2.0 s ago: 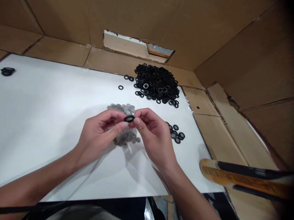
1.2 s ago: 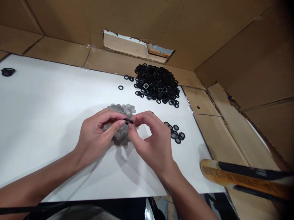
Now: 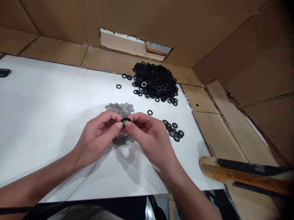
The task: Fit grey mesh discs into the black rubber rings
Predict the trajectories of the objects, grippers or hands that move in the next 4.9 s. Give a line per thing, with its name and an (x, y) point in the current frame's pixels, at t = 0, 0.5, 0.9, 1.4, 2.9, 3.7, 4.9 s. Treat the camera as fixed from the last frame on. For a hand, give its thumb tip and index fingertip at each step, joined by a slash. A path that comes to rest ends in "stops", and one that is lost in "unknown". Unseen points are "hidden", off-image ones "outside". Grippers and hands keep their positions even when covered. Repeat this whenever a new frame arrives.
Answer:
black rubber ring with grey mesh insert: (126, 122) (128, 116) (123, 117) (122, 120) (122, 119) (121, 121) hidden
left hand: (121, 122)/(123, 127) (125, 118)/(125, 119) (123, 115)/(122, 120) (124, 120)/(125, 124) (124, 118)/(122, 123) (124, 120)/(122, 124) (119, 118)/(118, 120)
right hand: (123, 122)/(125, 126) (132, 118)/(128, 123) (128, 119)/(127, 117) (124, 121)/(125, 125) (124, 118)/(126, 124) (124, 119)/(126, 126) (145, 110)/(147, 106)

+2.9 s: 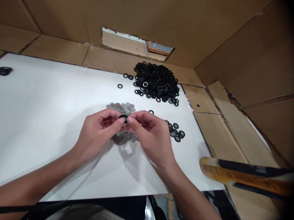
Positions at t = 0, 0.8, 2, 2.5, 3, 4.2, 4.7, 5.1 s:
black rubber ring: (151, 112) (151, 112) (152, 114) (121, 116) (123, 118) (125, 118) (123, 117) (120, 116)
grey mesh disc: hidden hidden hidden hidden (132, 117) (127, 120) (125, 119) (122, 119)
left hand: (125, 118)/(123, 123) (126, 120)/(124, 124) (121, 117)/(119, 119) (122, 112)/(120, 120) (125, 114)/(122, 121) (128, 118)/(128, 124) (128, 117)/(126, 122) (127, 116)/(125, 121)
right hand: (126, 118)/(127, 124) (126, 119)/(127, 126) (146, 110)/(148, 106) (130, 124)/(130, 118) (134, 121)/(133, 118) (123, 124)/(130, 121) (123, 117)/(126, 122) (121, 115)/(126, 120)

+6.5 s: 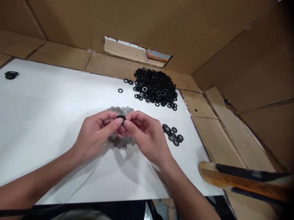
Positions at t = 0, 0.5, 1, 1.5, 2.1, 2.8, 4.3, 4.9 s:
left hand: (124, 117)/(124, 124) (126, 121)/(122, 125) (126, 121)/(122, 122) (124, 122)/(124, 127) (122, 118)/(121, 124) (124, 121)/(121, 123) (124, 120)/(123, 126) (121, 123)/(122, 128)

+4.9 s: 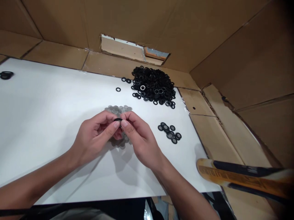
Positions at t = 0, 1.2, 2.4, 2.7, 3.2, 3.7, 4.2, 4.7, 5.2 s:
left hand: (119, 122)/(119, 127) (120, 118)/(119, 124) (118, 121)/(115, 127) (119, 121)/(119, 124) (119, 122)/(119, 125) (118, 120)/(119, 124) (118, 115)/(117, 117) (121, 120)/(118, 123) (120, 119)/(118, 124)
right hand: (120, 118)/(123, 127) (120, 118)/(121, 124) (120, 122)/(120, 127) (123, 120)/(121, 125) (123, 119)/(121, 127) (122, 121)/(120, 126) (118, 120)/(119, 122) (118, 120)/(121, 129) (122, 119)/(122, 128)

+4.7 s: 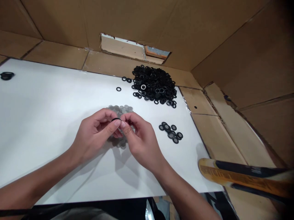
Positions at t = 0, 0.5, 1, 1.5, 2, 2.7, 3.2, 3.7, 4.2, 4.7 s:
right hand: (119, 120)/(121, 129) (122, 119)/(123, 128) (120, 122)/(121, 130) (120, 123)/(123, 128) (119, 123)/(121, 125) (122, 119)/(121, 122) (120, 123)/(121, 126) stops

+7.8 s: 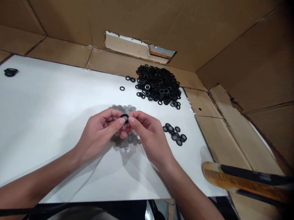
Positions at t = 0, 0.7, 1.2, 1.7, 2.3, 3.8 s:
left hand: (127, 117)/(125, 123) (127, 121)/(125, 124) (128, 125)/(127, 129) (127, 117)/(124, 123) (128, 118)/(130, 115) (121, 121)/(123, 124)
right hand: (126, 116)/(126, 122) (127, 119)/(127, 123) (129, 119)/(128, 127) (123, 119)/(126, 121) (129, 119)/(132, 114) (129, 125)/(126, 123)

